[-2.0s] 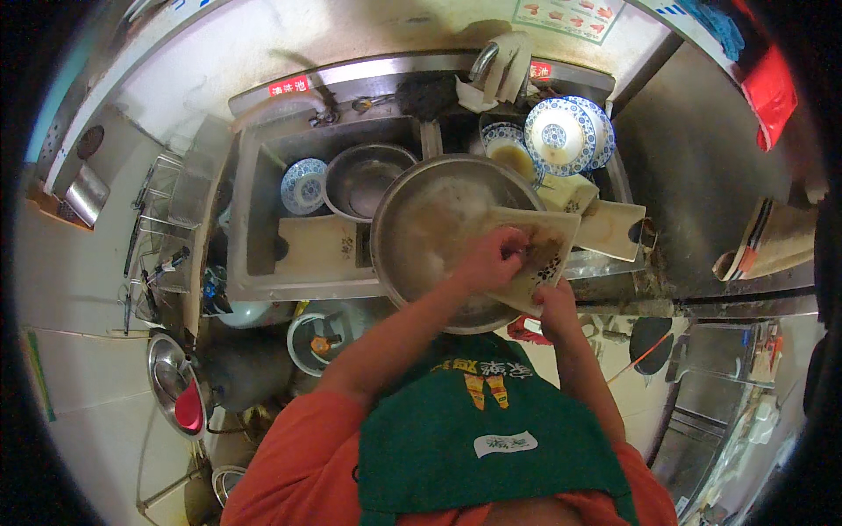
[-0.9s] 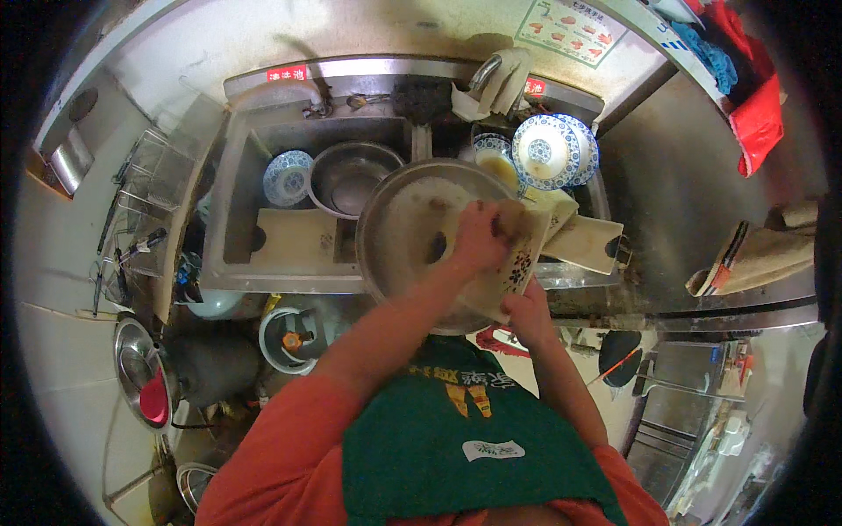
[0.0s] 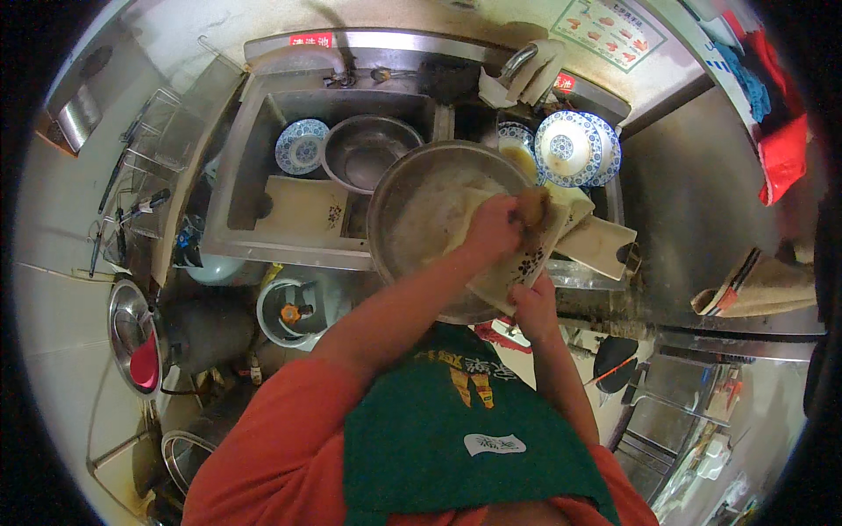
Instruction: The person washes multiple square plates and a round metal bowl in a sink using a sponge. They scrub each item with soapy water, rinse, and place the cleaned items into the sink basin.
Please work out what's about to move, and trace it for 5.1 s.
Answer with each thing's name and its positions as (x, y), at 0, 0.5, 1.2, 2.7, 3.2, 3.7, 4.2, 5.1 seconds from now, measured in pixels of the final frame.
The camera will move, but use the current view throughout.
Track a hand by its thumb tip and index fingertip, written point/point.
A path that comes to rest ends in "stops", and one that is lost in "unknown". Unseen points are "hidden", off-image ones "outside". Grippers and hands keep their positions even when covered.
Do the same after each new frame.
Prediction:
beige rectangular plate with floral print: (513, 254) (516, 252) (518, 253) (500, 189) (515, 256) (512, 265) (510, 258) (553, 266)
brown dishcloth: (531, 209) (484, 260) (473, 224) (469, 253) (429, 186) (497, 235) (494, 226) (494, 249)
left hand: (520, 226)/(520, 217) (466, 271)/(476, 259) (471, 239)/(472, 225) (485, 244)/(482, 245) (443, 208)/(432, 201) (490, 249)/(497, 234) (490, 242)/(497, 224) (455, 262)/(445, 230)
right hand: (513, 291)/(510, 271) (524, 291)/(518, 265) (528, 303)/(526, 268) (504, 260)/(513, 249) (537, 294)/(537, 290) (528, 290)/(525, 282) (532, 275)/(527, 263) (593, 292)/(592, 259)

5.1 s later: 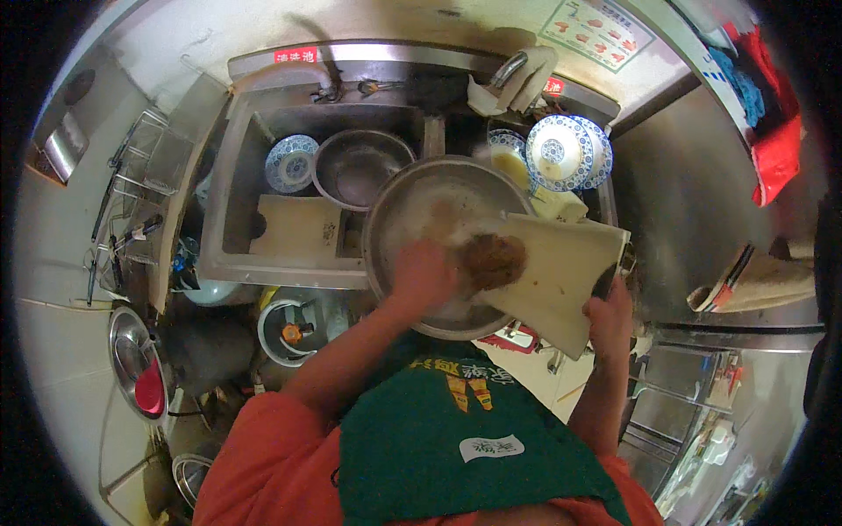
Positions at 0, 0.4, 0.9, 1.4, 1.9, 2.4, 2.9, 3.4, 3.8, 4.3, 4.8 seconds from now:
beige rectangular plate with floral print: (550, 279) (558, 263) (462, 240) (328, 252) (325, 284) (319, 235) (426, 247) (461, 262) (461, 262) (456, 251) (451, 245)
brown dishcloth: (491, 260) (459, 247) (450, 247) (439, 246) stops
dark steel wool scourer: (437, 92) (437, 92) (437, 92) (437, 92) (439, 96) (473, 197) (433, 210) (446, 187) (462, 186) (433, 208) (486, 183)
left hand: (453, 276)/(441, 244) (465, 276)/(465, 255) (445, 304)/(446, 282) (309, 312)/(308, 301) (302, 341)/(304, 335) (305, 298)/(303, 275) (394, 297)/(391, 266) (435, 307)/(431, 261) (425, 299)/(431, 259) (422, 292)/(422, 253) (417, 286)/(418, 240)
right hand: (590, 303)/(588, 269) (602, 298)/(601, 262) (476, 334)/(471, 323) (451, 139)/(455, 119) (444, 117)/(451, 96) (481, 222)/(493, 197) (448, 245)/(457, 209) (453, 202)/(461, 188) (456, 215)/(462, 195) (446, 234)/(443, 213) (464, 220)/(468, 201)

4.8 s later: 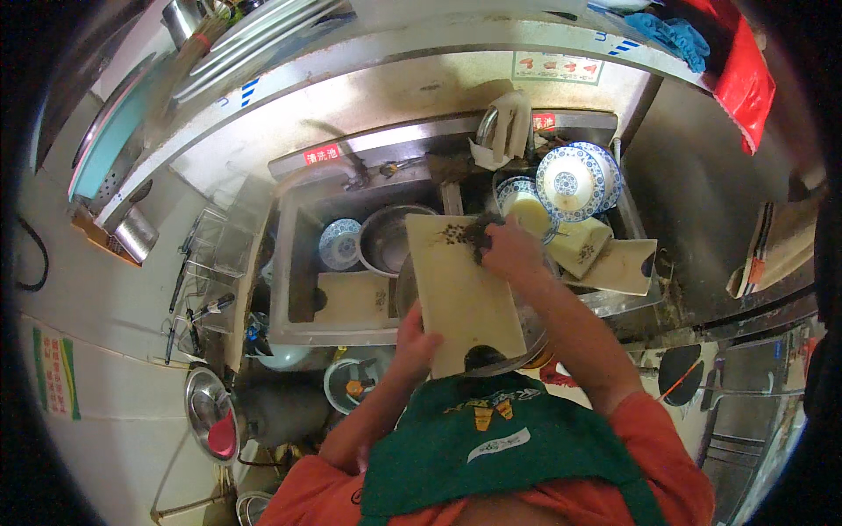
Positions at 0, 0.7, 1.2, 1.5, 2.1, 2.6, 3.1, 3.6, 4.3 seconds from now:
beige rectangular plate with floral print: (464, 293) (460, 296) (446, 289) (440, 278) (464, 286) (461, 277) (378, 298) (399, 296) (561, 314)
brown dishcloth: (460, 296) (460, 296) (460, 296) (460, 296) (460, 296) (460, 296) (460, 296) (470, 295) (481, 294)
dark steel wool scourer: (483, 234) (467, 234) (460, 263) (456, 241) (469, 236) (443, 297) (469, 191) (445, 168) (445, 168)
left hand: (439, 331)/(437, 294) (440, 336)/(435, 299) (431, 328)/(422, 291) (425, 314)/(418, 279) (444, 321)/(440, 285) (447, 324)/(443, 284) (373, 340)/(363, 309) (400, 339)/(386, 311) (476, 314)/(469, 290)
right hand: (473, 270)/(476, 253) (470, 257)/(467, 246) (481, 281)/(479, 270) (469, 260)/(469, 246) (476, 263)/(481, 249) (460, 301)/(454, 283) (473, 214)/(477, 182) (487, 253)/(496, 234) (597, 303)/(595, 305)

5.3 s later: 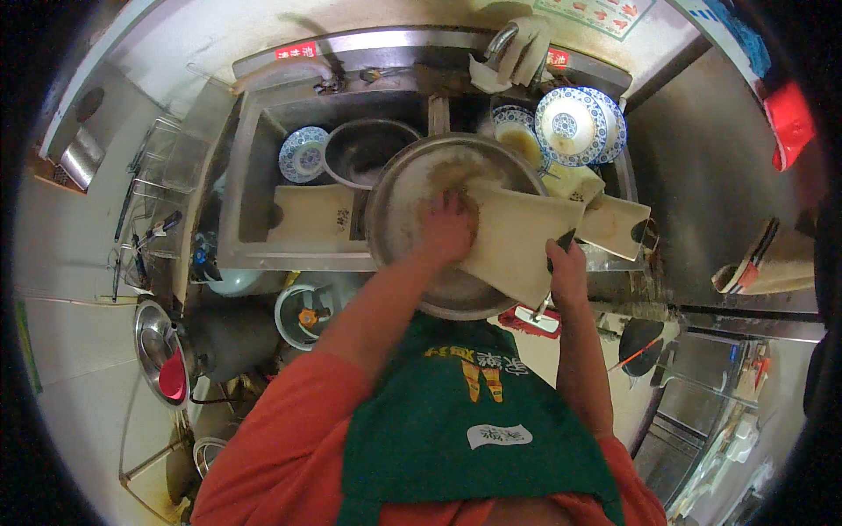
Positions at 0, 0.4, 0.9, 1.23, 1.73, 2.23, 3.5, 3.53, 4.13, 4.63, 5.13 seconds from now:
beige rectangular plate with floral print: (516, 242) (511, 236) (499, 225) (499, 219) (507, 235) (496, 224) (491, 227) (490, 226) (501, 212) (521, 191) (492, 185)
brown dishcloth: (460, 208) (487, 245) (439, 233) (479, 242) (464, 213) (506, 200) (448, 196) (448, 195) (463, 239) (457, 241) hidden
left hand: (468, 237)/(469, 209) (487, 271)/(498, 252) (467, 281)/(469, 250) (520, 287)/(533, 247) (475, 236)/(472, 215) (532, 225)/(556, 198) (459, 195)/(457, 190) (456, 196)/(453, 191) (512, 267)/(510, 239) (453, 197)/(453, 200) (420, 177)/(433, 174)
right hand: (550, 240)/(540, 235) (552, 223)/(539, 224) (552, 207)/(541, 213) (552, 208)/(542, 215) (543, 233)/(540, 223) (522, 240)/(524, 205) (535, 247)/(540, 200) (536, 246)/(542, 200) (543, 240)/(553, 194) (562, 255)/(584, 204) (531, 270)/(547, 232)

